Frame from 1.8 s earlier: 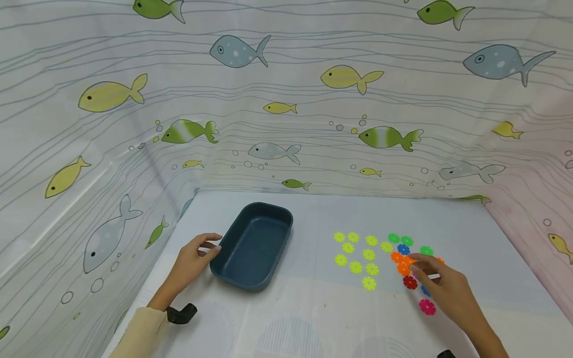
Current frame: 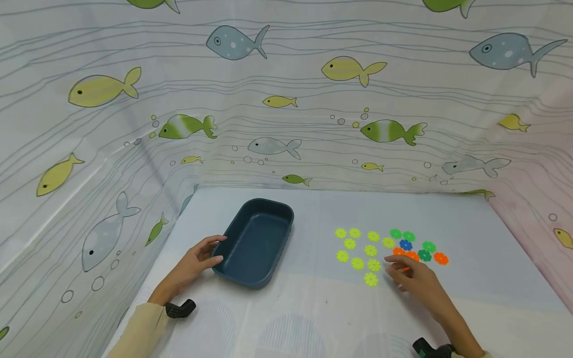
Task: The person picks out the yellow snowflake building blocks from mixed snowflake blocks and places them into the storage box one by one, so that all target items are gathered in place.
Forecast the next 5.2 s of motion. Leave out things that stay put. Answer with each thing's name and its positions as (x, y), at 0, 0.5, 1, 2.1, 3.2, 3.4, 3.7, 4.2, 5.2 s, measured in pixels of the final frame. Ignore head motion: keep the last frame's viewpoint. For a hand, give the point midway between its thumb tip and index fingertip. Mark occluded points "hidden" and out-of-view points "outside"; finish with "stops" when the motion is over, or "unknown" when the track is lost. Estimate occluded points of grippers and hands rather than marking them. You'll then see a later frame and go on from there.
yellow snowflake block: (374, 265) (374, 265) (374, 265) (376, 266) (373, 258) (369, 255) (364, 253) (356, 247) (318, 238)
right hand: (380, 266) (379, 268) (374, 265) (373, 269) (369, 259) (365, 257) (360, 254) (352, 247) (313, 238)

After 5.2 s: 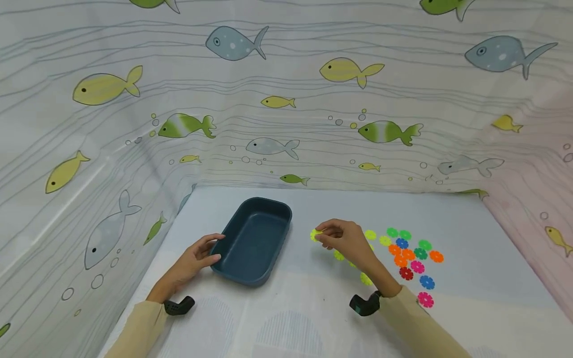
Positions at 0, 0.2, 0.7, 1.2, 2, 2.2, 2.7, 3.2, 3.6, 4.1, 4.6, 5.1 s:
yellow snowflake block: (316, 236) (308, 237) (293, 231) (278, 228) (260, 222) (256, 221) (247, 219) (245, 218) (251, 218) stops
right hand: (311, 236) (304, 237) (287, 231) (273, 228) (254, 222) (250, 221) (241, 217) (240, 216) (246, 217) stops

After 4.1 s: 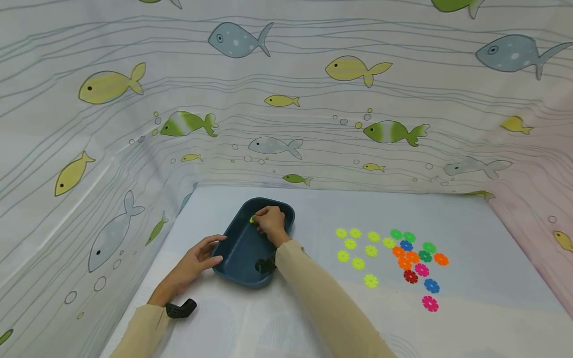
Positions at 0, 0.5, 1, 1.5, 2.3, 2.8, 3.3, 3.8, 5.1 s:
right hand: (248, 218) (250, 221) (247, 218) (250, 213) (281, 222) (306, 232) (332, 238) (355, 251) (366, 284)

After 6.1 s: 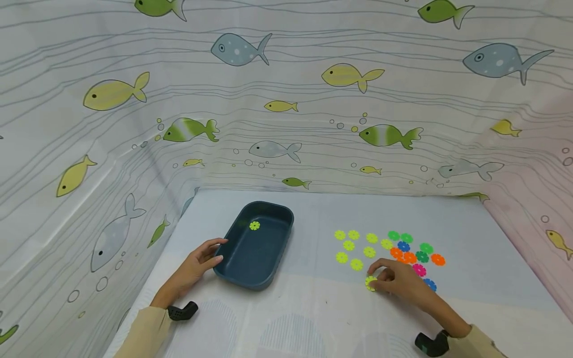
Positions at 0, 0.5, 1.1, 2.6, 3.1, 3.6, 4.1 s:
yellow snowflake block: (371, 283) (368, 277) (362, 270) (330, 253) (318, 247) (308, 243) (295, 240)
right hand: (364, 282) (365, 278) (360, 271) (328, 256) (316, 250) (305, 245) (292, 241)

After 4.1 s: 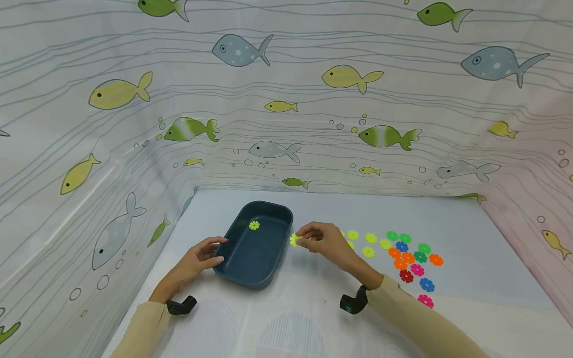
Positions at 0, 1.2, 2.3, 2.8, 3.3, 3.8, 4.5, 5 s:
yellow snowflake block: (295, 240) (264, 233) (241, 223) (242, 227) (249, 232) stops
right hand: (291, 241) (258, 233) (236, 222) (238, 226) (243, 229) (241, 231) stops

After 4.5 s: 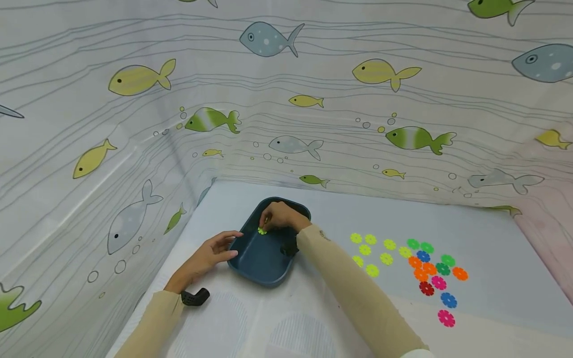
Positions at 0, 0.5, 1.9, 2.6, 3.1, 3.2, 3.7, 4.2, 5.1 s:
right hand: (256, 229) (254, 228) (301, 230) (340, 245) (358, 261) (360, 263) (367, 272) (368, 271) (371, 275)

